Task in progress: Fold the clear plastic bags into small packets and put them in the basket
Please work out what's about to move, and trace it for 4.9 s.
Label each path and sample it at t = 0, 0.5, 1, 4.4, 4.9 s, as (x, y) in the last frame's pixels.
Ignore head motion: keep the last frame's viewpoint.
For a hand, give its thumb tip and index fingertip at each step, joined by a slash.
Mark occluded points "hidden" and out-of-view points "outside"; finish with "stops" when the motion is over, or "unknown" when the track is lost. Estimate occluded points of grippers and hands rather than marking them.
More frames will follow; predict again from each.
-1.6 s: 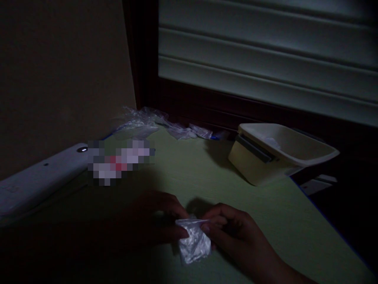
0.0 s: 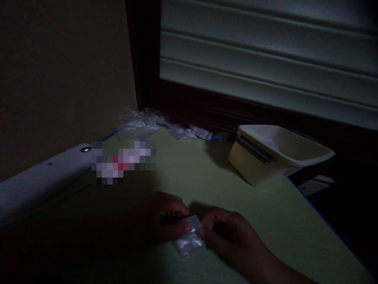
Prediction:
small folded clear plastic packet: (190, 236) (192, 229) (194, 233) (253, 160) hidden
right hand: (195, 232)/(201, 239) (196, 230)/(197, 228) (198, 230)/(201, 237) (266, 166)/(262, 170) unknown

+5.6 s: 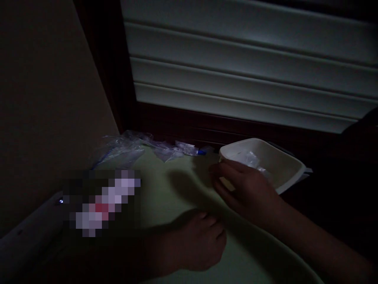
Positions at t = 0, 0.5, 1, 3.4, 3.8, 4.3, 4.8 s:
clear glove-shaped plastic bag: hidden hidden hidden (169, 234) (177, 221) (171, 224) (175, 220)
left hand: (223, 247)/(219, 240) (171, 241)/(174, 228) (170, 242)/(173, 230) (157, 208)/(151, 220) (158, 214)/(149, 213) (142, 203)/(148, 194) (166, 255)/(166, 238)
right hand: (212, 178)/(208, 181) (183, 157)/(185, 149) (184, 164)/(187, 159) (174, 226)/(182, 230) (192, 198)/(197, 205) (210, 203)/(204, 183) (198, 223)/(187, 215)

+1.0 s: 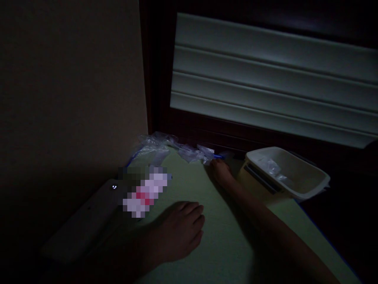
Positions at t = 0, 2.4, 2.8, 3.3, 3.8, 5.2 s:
clear glove-shaped plastic bag: hidden (206, 223) (211, 212) (206, 215) (206, 213) (239, 240)
left hand: (204, 232)/(205, 222) (195, 199)/(188, 209) (196, 204)/(187, 204) (179, 194)/(183, 187) (203, 242)/(201, 228) unknown
right hand: (205, 166)/(207, 161) (219, 212)/(219, 220) (229, 191)/(229, 201) (235, 202)/(229, 184) (225, 219)/(214, 211) (230, 211)/(234, 217)

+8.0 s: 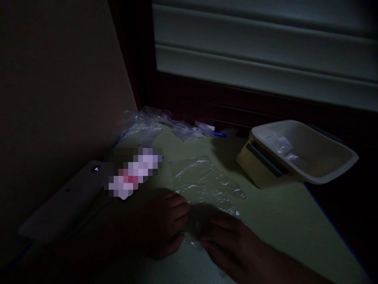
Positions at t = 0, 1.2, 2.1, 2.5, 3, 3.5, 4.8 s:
clear glove-shaped plastic bag: (206, 202) (206, 199) (213, 201) (214, 200) (215, 199) (214, 203) (205, 207)
left hand: (187, 234)/(186, 226) (198, 233)/(189, 229) (199, 240)/(197, 224) (196, 235)/(198, 223) (197, 235)/(198, 224) (197, 233)/(197, 225) (192, 224)/(191, 217)
right hand: (203, 241)/(198, 251) (201, 220)/(191, 210) (215, 261)/(203, 248) (212, 254)/(200, 243) (214, 252)/(202, 249) (213, 203)/(207, 193) (205, 215)/(195, 206)

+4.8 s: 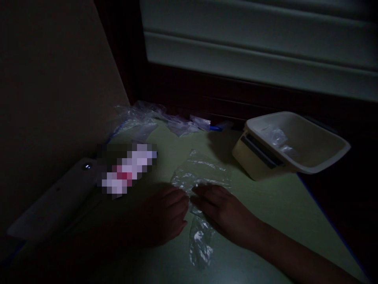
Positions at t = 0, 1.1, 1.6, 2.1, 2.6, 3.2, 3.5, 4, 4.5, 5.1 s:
clear glove-shaped plastic bag: (200, 200) (200, 183) (201, 185) (201, 184) (206, 204) (210, 203) (210, 204) (207, 194) stops
left hand: (187, 218)/(186, 211) (190, 226)/(188, 222) (190, 232)/(190, 225) (193, 234)/(192, 228) (189, 217)/(189, 210) (194, 232)/(195, 219) (193, 232)/(196, 218) (193, 231)/(195, 219) (192, 231)/(195, 218) (192, 229)/(196, 215)
right hand: (200, 208)/(190, 200) (206, 226)/(201, 230) (209, 207)/(209, 213) (206, 217)/(190, 209) (214, 220)/(196, 211) (213, 255)/(211, 254) (211, 248)/(206, 251) (226, 218)/(224, 219) (227, 210)/(217, 214) (220, 216)/(209, 210)

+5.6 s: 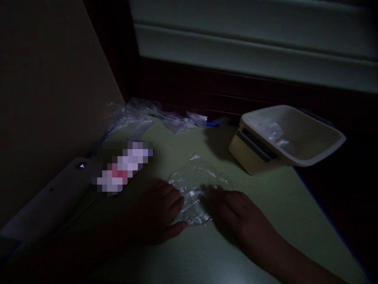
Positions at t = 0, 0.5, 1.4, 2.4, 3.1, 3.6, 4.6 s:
clear glove-shaped plastic bag: (198, 190) (201, 191) (195, 208) (195, 205) (195, 210) stops
left hand: (187, 222)/(182, 206) (183, 210)/(182, 193) (179, 199)/(180, 191) (172, 184)/(172, 167) (168, 180)/(174, 185) (169, 188)/(179, 188) (170, 191)/(177, 190)
right hand: (218, 210)/(208, 207) (213, 222)/(200, 214) (223, 187)/(214, 182) (214, 183)/(218, 185) (219, 181)/(215, 184) (210, 200)/(194, 188) (214, 187)/(214, 183)

